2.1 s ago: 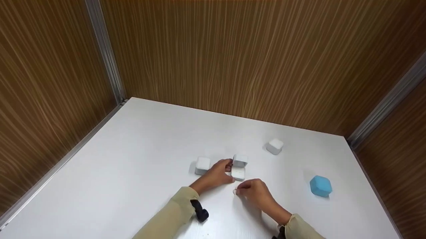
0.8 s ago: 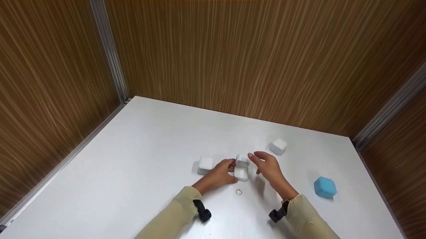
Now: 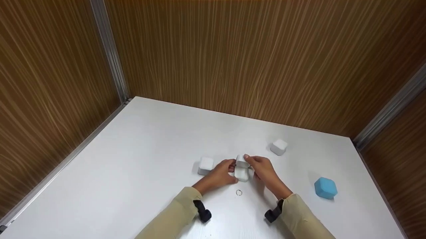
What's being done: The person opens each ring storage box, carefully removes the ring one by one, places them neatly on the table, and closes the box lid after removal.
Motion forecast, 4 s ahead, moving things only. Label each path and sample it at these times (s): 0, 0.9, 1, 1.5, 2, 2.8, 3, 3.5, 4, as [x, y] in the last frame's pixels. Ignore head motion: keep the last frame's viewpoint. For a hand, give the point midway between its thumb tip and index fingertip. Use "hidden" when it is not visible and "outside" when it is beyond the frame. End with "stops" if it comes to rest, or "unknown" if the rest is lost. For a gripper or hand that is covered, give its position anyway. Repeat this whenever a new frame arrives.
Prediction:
left hand: [241, 169] [240, 169] [240, 169] [240, 169] [241, 170] [244, 166] [246, 163] [265, 158] [292, 164]
right hand: [249, 156] [248, 160] [248, 161] [246, 165] [246, 169] [250, 166] [255, 163] [276, 163] [302, 168]

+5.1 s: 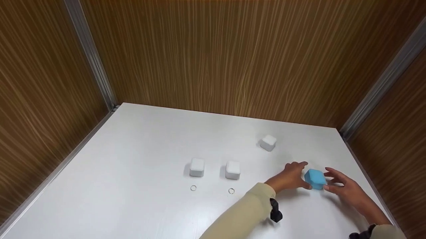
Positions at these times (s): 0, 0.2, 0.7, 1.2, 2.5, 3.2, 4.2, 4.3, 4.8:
blue ring box: [315, 179] [315, 179] [315, 179] [313, 180] [290, 178] [276, 177] [269, 175] stops
left hand: [313, 174] [314, 175] [315, 177] [313, 177] [288, 177] [275, 175] [267, 175] stops
right hand: [326, 174] [324, 175] [322, 176] [321, 177] [297, 175] [283, 174] [276, 171] stops

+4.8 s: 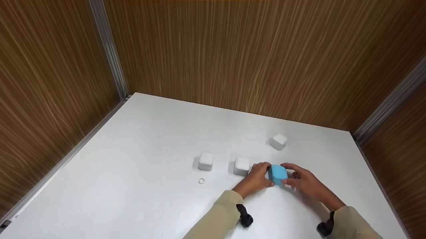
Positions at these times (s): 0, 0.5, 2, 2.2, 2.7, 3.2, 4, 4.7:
right hand: [285, 170] [285, 168] [287, 160] [287, 160] [291, 161] [292, 164] [282, 173] [281, 175]

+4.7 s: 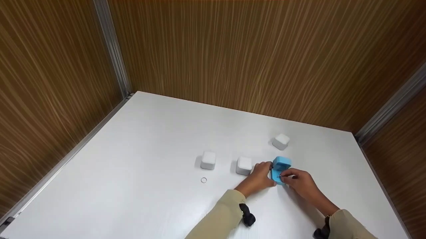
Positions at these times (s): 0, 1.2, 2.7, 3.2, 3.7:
small silver ring: [280, 176] [282, 178] [279, 194] stops
right hand: [284, 175] [286, 175] [284, 191] [284, 187] [293, 168]

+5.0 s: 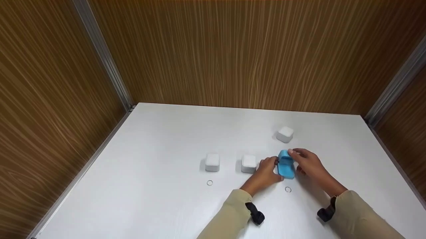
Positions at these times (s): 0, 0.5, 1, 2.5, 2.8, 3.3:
right hand: [294, 148] [293, 150] [292, 151] [290, 164] stops

